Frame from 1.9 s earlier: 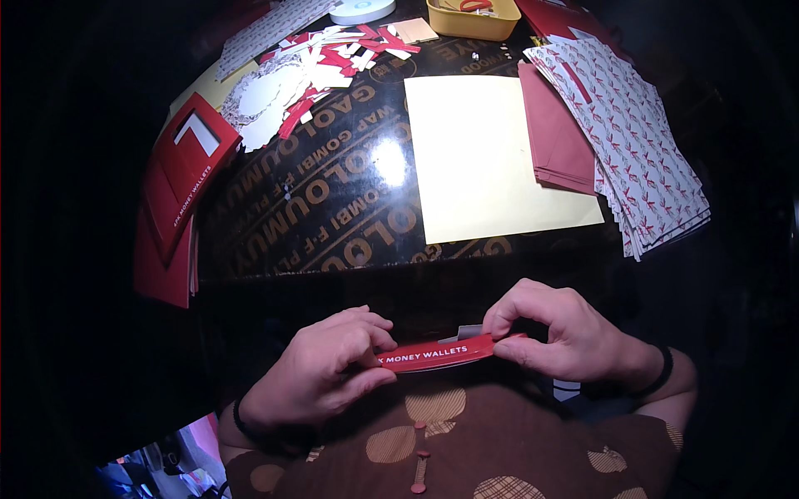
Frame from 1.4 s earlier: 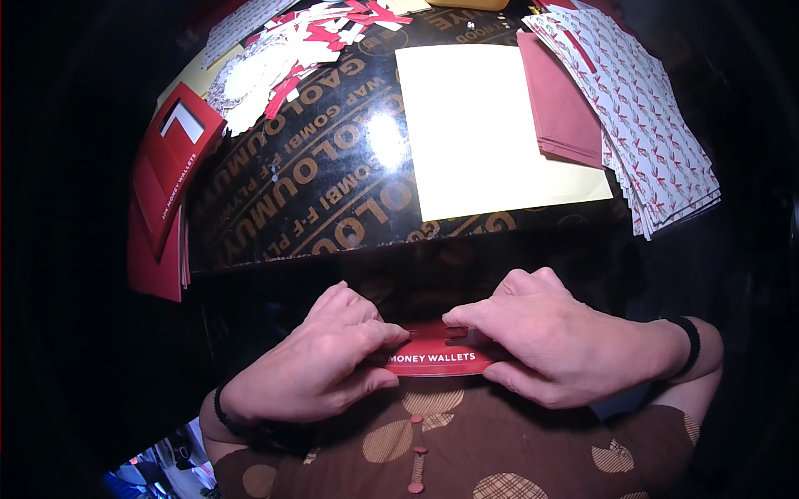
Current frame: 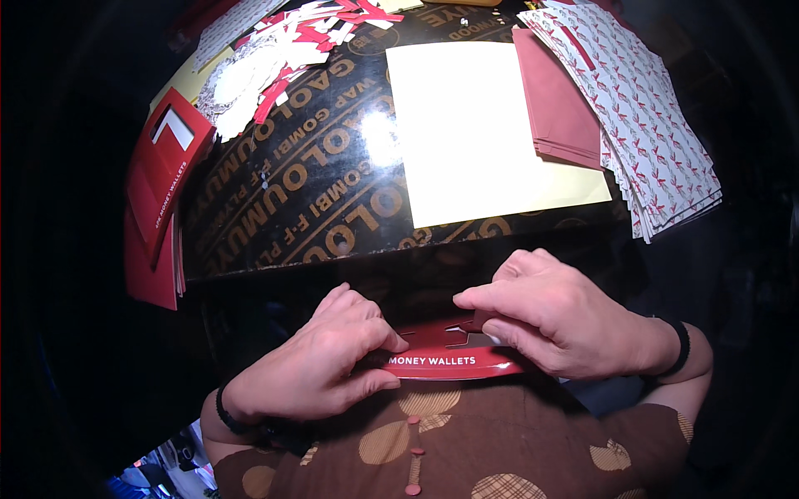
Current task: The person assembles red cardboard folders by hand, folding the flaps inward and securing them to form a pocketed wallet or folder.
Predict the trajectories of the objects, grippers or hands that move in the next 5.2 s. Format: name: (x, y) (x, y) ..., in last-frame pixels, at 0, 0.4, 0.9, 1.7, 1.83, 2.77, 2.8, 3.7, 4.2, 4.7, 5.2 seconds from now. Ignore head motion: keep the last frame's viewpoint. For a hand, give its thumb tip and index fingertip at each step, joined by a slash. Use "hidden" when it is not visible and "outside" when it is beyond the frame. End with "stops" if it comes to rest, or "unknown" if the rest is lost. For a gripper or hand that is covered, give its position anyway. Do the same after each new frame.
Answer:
red cardboard money wallet folder: (432, 348) (430, 352) (432, 357) (427, 363) (426, 359) (436, 354) (434, 354) (429, 350) (430, 347) (417, 357) (414, 357)
left hand: (399, 388)/(397, 354) (396, 393)/(398, 359) (390, 409)/(394, 373) (405, 418)/(413, 371) (404, 415)/(416, 370) (404, 410)/(419, 370) (405, 411)/(419, 371) (420, 401)/(430, 365) (422, 387)/(425, 351) (399, 384)/(416, 316) (392, 411)/(392, 373)
right hand: (487, 332)/(465, 297) (487, 348)/(454, 340) (496, 328)/(475, 318) (471, 388)/(447, 398) (467, 369)/(445, 386) (488, 382)/(458, 379) (491, 387)/(459, 382) (465, 352)/(433, 354) (494, 391)/(464, 376) (456, 395)/(447, 365) (453, 384)/(439, 353)

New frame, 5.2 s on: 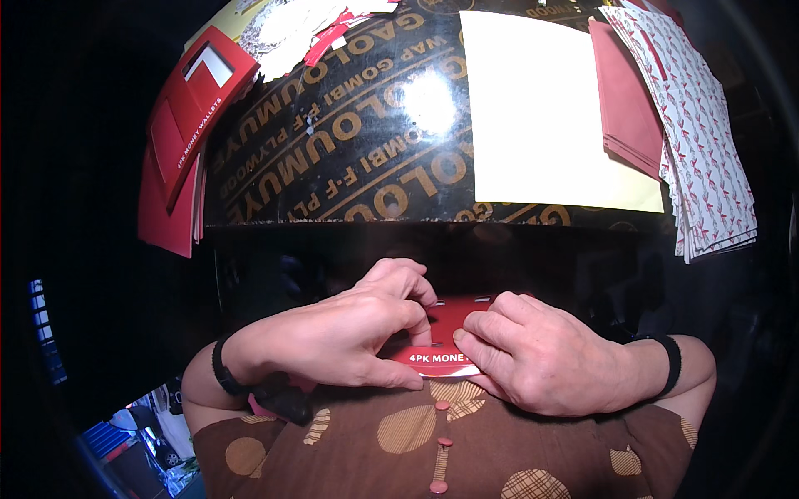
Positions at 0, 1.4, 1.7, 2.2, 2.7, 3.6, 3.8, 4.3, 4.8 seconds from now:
red cardboard money wallet folder: (446, 337) (447, 331) (445, 329) (441, 337) (443, 334) (436, 330) (437, 328) (433, 319) (461, 302)
left hand: (413, 391)/(419, 350) (413, 382)/(420, 363) (413, 375)/(415, 351) (400, 388)/(410, 359) (403, 387)/(412, 366) (394, 377)/(429, 326) (375, 380)/(413, 325) (385, 328)/(412, 303) (377, 303)/(403, 285)
right hand: (482, 371)/(474, 336) (473, 378)/(464, 337) (471, 370)/(461, 330) (474, 385)/(465, 340) (472, 380)/(475, 346) (460, 369)/(453, 344) (461, 362)/(455, 339) (455, 341)/(467, 330) (546, 316)/(546, 296)

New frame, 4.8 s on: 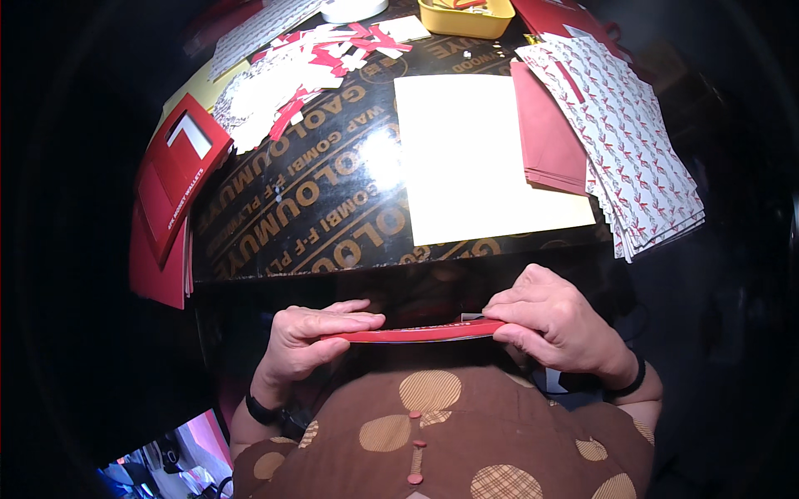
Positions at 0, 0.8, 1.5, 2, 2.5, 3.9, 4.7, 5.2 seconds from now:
red cardboard money wallet folder: (417, 333) (429, 326) (423, 320) (425, 329) (432, 336) (443, 327) (436, 327) (430, 322)
left hand: (346, 342)/(367, 325) (343, 336)/(363, 316) (358, 334)/(372, 324) (377, 334)/(382, 322) (388, 341)/(394, 321) (401, 337)/(415, 320) (401, 338)/(416, 318) (404, 335)/(423, 312)
right hand: (495, 335)/(491, 318) (503, 313)/(504, 305) (507, 294)/(504, 289) (501, 318)/(506, 308) (501, 331)/(503, 321) (510, 321)/(510, 318) (507, 332)/(508, 313) (495, 328)/(484, 319)

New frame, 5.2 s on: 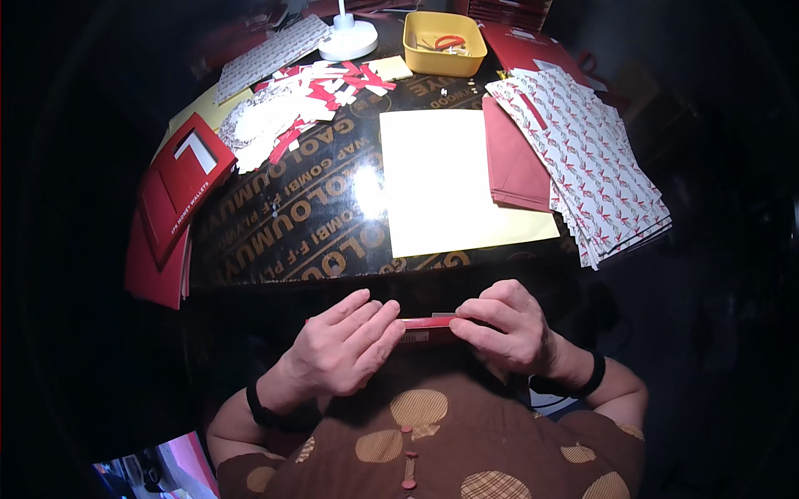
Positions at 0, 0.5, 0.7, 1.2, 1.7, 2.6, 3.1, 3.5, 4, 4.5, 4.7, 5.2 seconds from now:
red cardboard money wallet folder: (407, 329) (400, 326) (399, 324) (397, 318) (391, 323) (395, 328) (393, 327) (393, 326) (393, 326) (391, 325) (391, 326) (400, 326)
right hand: (468, 336)/(456, 325) (450, 337)/(423, 327) (462, 334)/(439, 317) (496, 285)/(489, 271) (500, 230)/(500, 221) (479, 230)/(486, 215) (478, 232)/(485, 219) (479, 230)/(486, 218) (480, 230)/(491, 208) (486, 220)/(487, 217) (483, 217)/(488, 218) (504, 214)/(505, 214)

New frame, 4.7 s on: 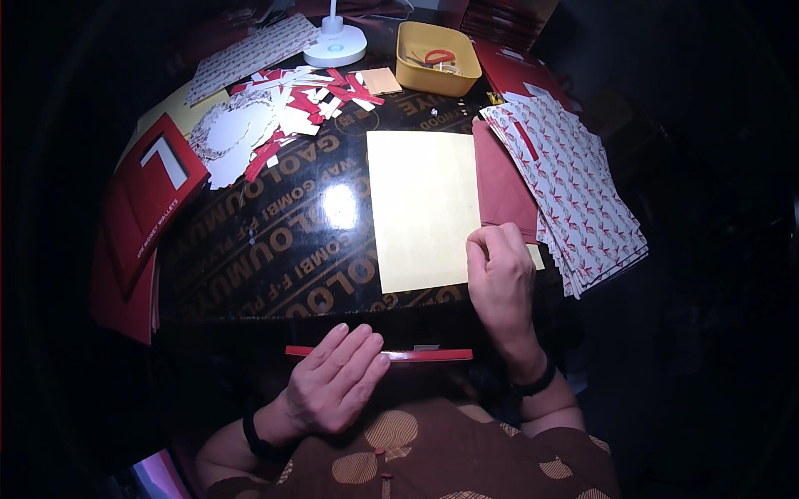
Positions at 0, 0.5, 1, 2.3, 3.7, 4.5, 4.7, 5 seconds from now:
left hand: (369, 375)/(379, 357) (374, 375)/(391, 354) (373, 376)/(389, 352) (363, 374)/(373, 350) (378, 394)/(387, 366) (380, 392)/(390, 369) (379, 390)/(387, 368) (374, 389)/(383, 368)
right hand: (472, 244)/(476, 245) (495, 244)/(496, 243) (457, 374)/(473, 368) (438, 349)/(446, 349) (418, 357)/(411, 351) (406, 350)/(408, 338) (411, 343)/(414, 332) (406, 358)/(408, 350)

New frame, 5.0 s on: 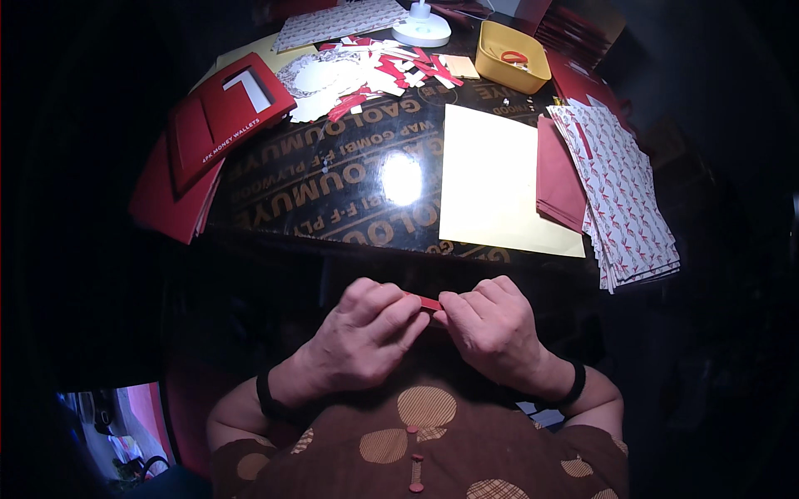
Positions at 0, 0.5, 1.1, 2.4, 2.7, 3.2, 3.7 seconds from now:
red cardboard money wallet folder: (424, 313) (410, 321) (411, 321) (431, 249) (433, 228) (435, 214) (434, 156)
left hand: (406, 338)/(421, 315) (374, 301)/(386, 292) (368, 303)/(367, 282) (315, 133)/(324, 123) (327, 116)/(336, 108) (378, 120)/(369, 129) (352, 80)/(355, 94)
right hand: (444, 314)/(449, 304) (449, 318)/(458, 315) (469, 319)/(457, 298) (555, 200)/(541, 190) (534, 151)/(524, 177) (504, 140)/(487, 158) (545, 146)/(490, 179)

